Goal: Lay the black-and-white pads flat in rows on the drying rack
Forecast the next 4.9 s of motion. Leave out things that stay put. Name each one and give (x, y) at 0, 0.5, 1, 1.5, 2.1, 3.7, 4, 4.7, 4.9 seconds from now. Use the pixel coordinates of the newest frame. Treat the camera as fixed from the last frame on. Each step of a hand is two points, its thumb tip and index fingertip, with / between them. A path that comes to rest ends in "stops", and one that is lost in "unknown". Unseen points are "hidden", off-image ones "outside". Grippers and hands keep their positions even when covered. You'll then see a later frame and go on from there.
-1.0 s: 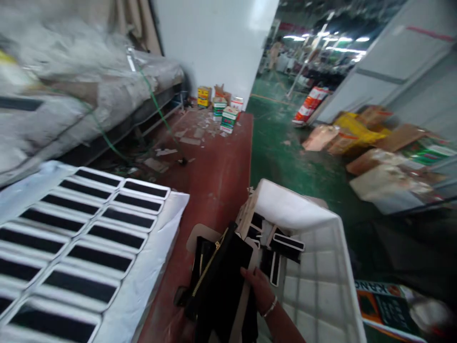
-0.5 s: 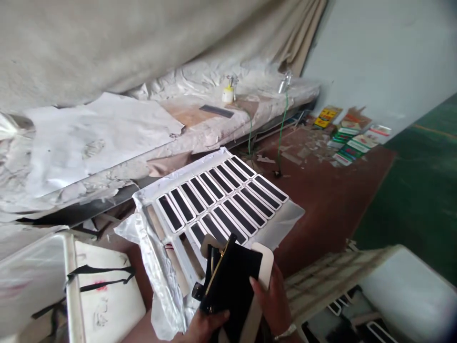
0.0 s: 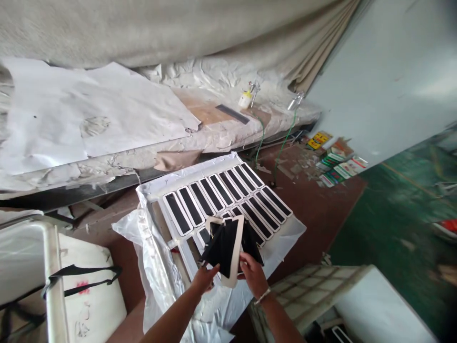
black pad with white border: hidden (222, 266) (192, 267) (192, 288) (179, 274) (182, 272) (181, 271) (186, 272) (186, 272)
left hand: (218, 262)/(215, 262) (218, 291)/(219, 300) (181, 277)/(179, 283) (186, 267)/(186, 268) (173, 260)/(170, 268) (171, 250)/(169, 244) (170, 248)/(168, 244) (184, 294)/(179, 264) (182, 294)/(178, 266)
right hand: (238, 261)/(236, 256) (227, 274)/(219, 270) (194, 275)/(192, 271) (187, 276)/(187, 279) (184, 284)/(188, 271) (192, 274)/(188, 271) unknown

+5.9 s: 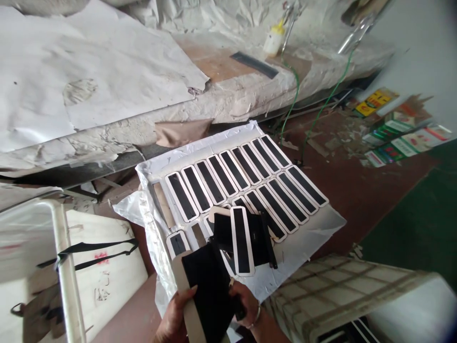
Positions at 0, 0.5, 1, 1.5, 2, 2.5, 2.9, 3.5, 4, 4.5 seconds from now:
stack of black-and-white pads: (243, 236) (243, 236) (254, 217) (251, 212) stops
black pad with white border: (206, 293) (199, 281) (197, 278) (205, 256) (207, 256) (206, 256) (207, 251) stops
black pad with white border: (242, 240) (242, 240) (249, 216) (246, 217) (246, 217) (246, 217) (246, 217) (249, 217) (245, 213) (158, 219)
left hand: (197, 286)/(202, 289) (188, 267)/(193, 270) (190, 264)/(189, 268) (199, 249)/(197, 253) (199, 250)/(196, 259) (204, 261)/(205, 240) (206, 271)/(214, 247) (216, 285)/(219, 259) (222, 286)/(219, 256) (154, 229)/(153, 217)
right hand: (230, 293)/(227, 293) (216, 278)/(213, 262) (229, 226)/(233, 217) (216, 260)/(215, 262) (217, 258)/(218, 262) unknown

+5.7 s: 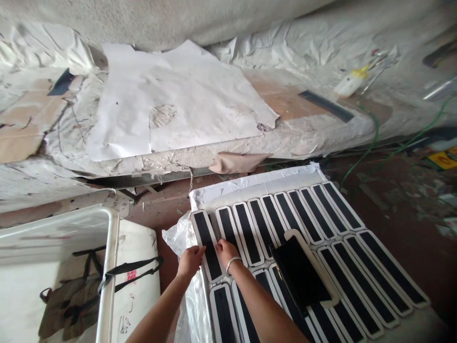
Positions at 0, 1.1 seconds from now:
left hand: (204, 247)/(201, 258) (205, 244)/(204, 221)

